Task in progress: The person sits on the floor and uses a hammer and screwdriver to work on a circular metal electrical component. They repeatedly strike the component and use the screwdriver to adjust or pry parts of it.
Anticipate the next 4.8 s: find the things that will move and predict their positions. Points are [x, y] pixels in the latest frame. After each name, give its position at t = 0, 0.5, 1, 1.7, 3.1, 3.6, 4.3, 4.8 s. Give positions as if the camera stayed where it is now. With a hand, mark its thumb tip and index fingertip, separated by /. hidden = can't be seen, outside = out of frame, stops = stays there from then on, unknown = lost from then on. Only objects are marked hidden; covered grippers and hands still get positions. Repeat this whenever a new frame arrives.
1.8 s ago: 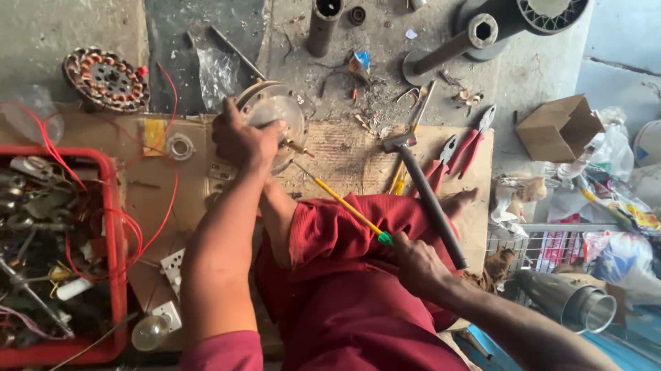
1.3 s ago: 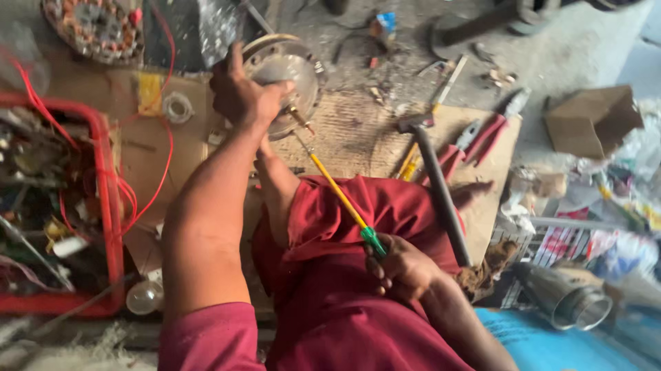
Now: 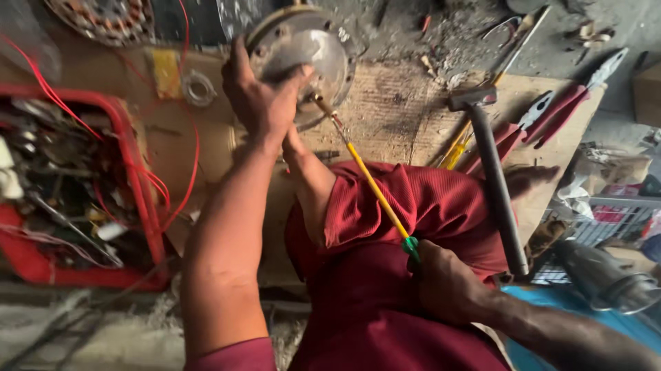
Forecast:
round metal fan motor housing: [299, 64] [295, 79] [282, 76] [288, 67] hidden [303, 80] [368, 72] [370, 82]
yellow screwdriver with green handle: [380, 198] [383, 196] [392, 193] [375, 189] [386, 192] [396, 183] [465, 197] [473, 202]
left hand: [308, 70]/[243, 34] [293, 66]/[241, 44] [296, 77]/[219, 42] [304, 79]/[231, 40] unknown
right hand: [416, 271]/[416, 264] [420, 287]/[410, 264] [434, 243]/[439, 225] [413, 251]/[413, 236] [433, 285]/[424, 263] [442, 291]/[435, 261] [464, 303]/[465, 276] [459, 285]/[460, 273]

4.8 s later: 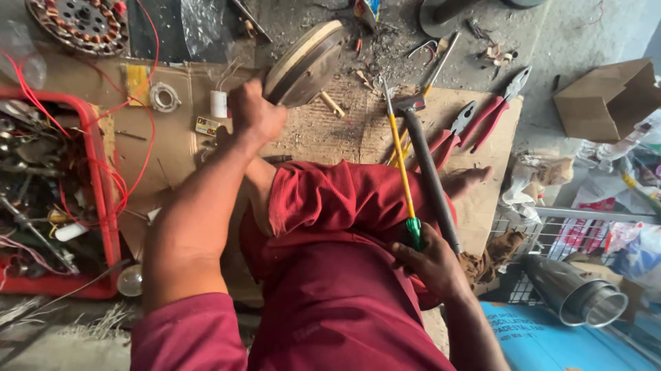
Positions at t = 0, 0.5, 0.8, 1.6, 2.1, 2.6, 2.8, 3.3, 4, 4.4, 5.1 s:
round metal fan motor housing: [305, 64] [275, 78] [280, 72] [281, 78] [282, 77] [276, 72] [279, 68] [279, 67] [269, 74] [269, 63] [282, 76]
yellow screwdriver with green handle: [402, 167] [360, 174] [359, 172] [364, 171] [368, 165] [358, 166] [362, 166] [346, 165] [353, 176] [348, 169] [340, 170]
left hand: [284, 99]/[277, 73] [280, 91]/[235, 58] [286, 80]/[236, 41] [284, 79]/[232, 34] [265, 76]/[246, 41] [268, 67]/[240, 23] [271, 68]/[244, 23] [262, 68]/[245, 27] [256, 63]/[239, 22] [259, 61]/[240, 16] [266, 72]/[244, 57]
right hand: [394, 244]/[398, 236] [397, 224]/[398, 208] [394, 215]/[393, 202] [395, 211]/[392, 202] [410, 202]/[401, 201] [389, 215]/[394, 194] [400, 227]/[404, 216] [380, 242]/[379, 233] [380, 224]/[388, 207] [374, 241]/[370, 230] [363, 248]/[365, 237]

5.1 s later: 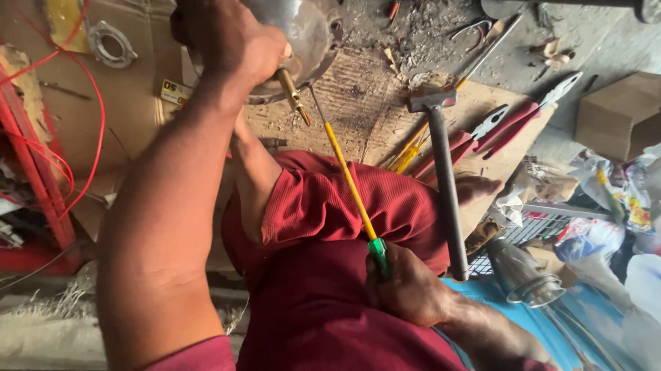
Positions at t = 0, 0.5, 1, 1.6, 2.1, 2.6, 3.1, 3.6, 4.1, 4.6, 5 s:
round metal fan motor housing: [289, 41] hidden hidden [357, 117] [392, 120] [351, 98] [333, 74] [335, 78] [333, 80] [337, 86] [335, 85]
yellow screwdriver with green handle: [351, 185] [353, 178] [368, 175] [465, 196] [452, 198] [418, 202] [397, 215] [393, 214] [394, 211] [401, 205] [399, 208]
right hand: [367, 285]/[373, 275] [383, 293]/[374, 261] [388, 298]/[383, 262] [421, 283]/[419, 273] [418, 275]/[415, 261] [423, 272]/[425, 247] [416, 279]/[420, 254] [409, 273]/[413, 251] [410, 272]/[421, 255] [429, 256]/[427, 249] [425, 260]/[424, 258]

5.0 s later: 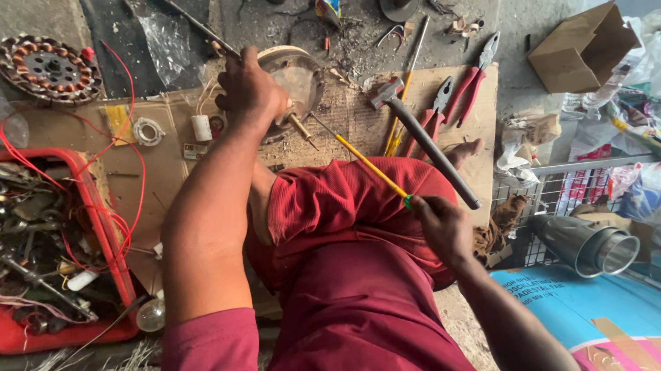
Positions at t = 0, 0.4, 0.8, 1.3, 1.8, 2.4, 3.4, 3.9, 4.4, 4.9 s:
yellow screwdriver with green handle: [374, 168] [372, 173] [371, 171] [372, 171] [363, 178] [359, 170] [376, 171] [372, 178] [371, 178] [378, 166]
left hand: [272, 92]/[256, 53] [276, 92]/[256, 53] [273, 93]/[257, 54] [274, 90]/[258, 55] [272, 90]/[255, 46] [260, 90]/[241, 49] [268, 96]/[241, 57] stops
right hand: [413, 203]/[417, 206] [409, 205]/[411, 209] [407, 205]/[412, 206] [408, 215]/[413, 199] [413, 242]/[413, 234] [404, 246]/[396, 227] [420, 204]/[410, 195] [418, 210]/[403, 204] [417, 209]/[402, 204] [414, 208]/[419, 188]

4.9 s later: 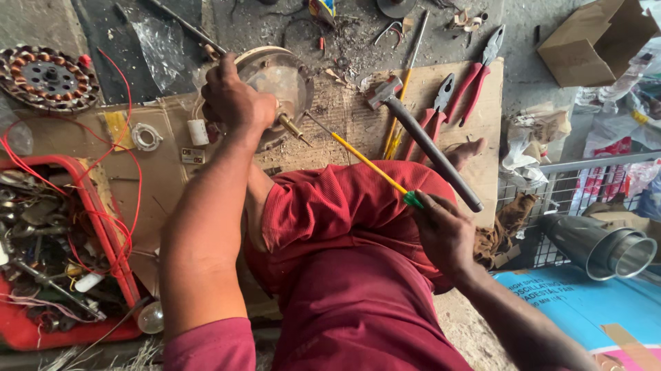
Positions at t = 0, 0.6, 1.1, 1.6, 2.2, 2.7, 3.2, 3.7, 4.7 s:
round metal fan motor housing: [271, 95] [274, 91] [277, 92] [275, 90] [284, 110] [315, 125] [317, 126] [317, 129] [287, 88]
yellow screwdriver with green handle: [374, 168] [368, 180] [361, 184] [359, 182] [370, 189] [420, 168] [453, 146] [458, 139] [463, 138]
left hand: [260, 98]/[231, 55] [262, 94]/[238, 52] [261, 99]/[241, 55] [260, 96]/[236, 51] [286, 124]/[256, 81] [319, 146]/[308, 113] [317, 151]/[303, 115] [322, 158]/[309, 126] [273, 49]/[248, 40]
right hand: [411, 212]/[415, 191] [405, 238]/[414, 241] [398, 249]/[398, 242] [397, 256]/[386, 235] [412, 255]/[406, 246] [444, 242]/[455, 234] [464, 206]/[472, 207] [468, 190]/[472, 200] [500, 160]/[503, 162]

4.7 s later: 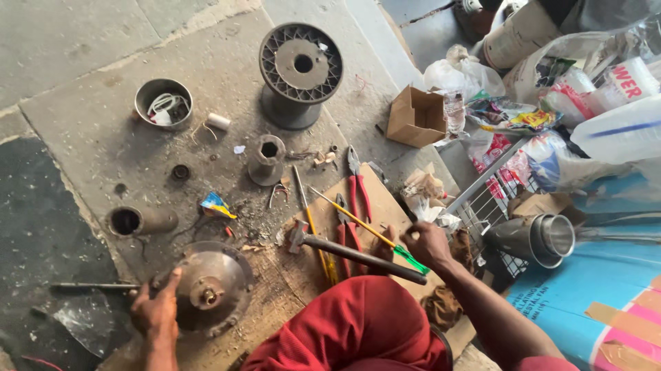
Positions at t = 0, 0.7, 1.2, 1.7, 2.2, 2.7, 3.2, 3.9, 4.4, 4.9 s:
round metal fan motor housing: [207, 290] [221, 278] [215, 289] [216, 288] [214, 294] [200, 293] [206, 297] [211, 293] [217, 286] [261, 331]
yellow screwdriver with green handle: [370, 229] [375, 221] [375, 221] [375, 221] [375, 221] [375, 221] [375, 221] [375, 221] [380, 218] [421, 195]
hammer with dark metal handle: [354, 256] [349, 246] [312, 253] [266, 270] [270, 265] [251, 240] [242, 270] [336, 262] [354, 260] [354, 260]
left hand: [178, 272]/[155, 275] [211, 296]/[189, 272] [242, 300]/[195, 277] [242, 294]/[191, 284] [224, 299]/[186, 291] [232, 300]/[160, 282] [230, 298]/[161, 283] [240, 295]/[193, 269] [229, 276]/[197, 264] [261, 310]/[231, 310]
right hand: [398, 236]/[402, 234] [332, 247]/[336, 234] [286, 264]/[279, 247] [242, 276]/[235, 272] [256, 277]/[250, 266] [235, 267]/[228, 261] [231, 278]/[224, 274] [332, 268]/[321, 256] [411, 262]/[416, 249] [450, 214]/[461, 198]

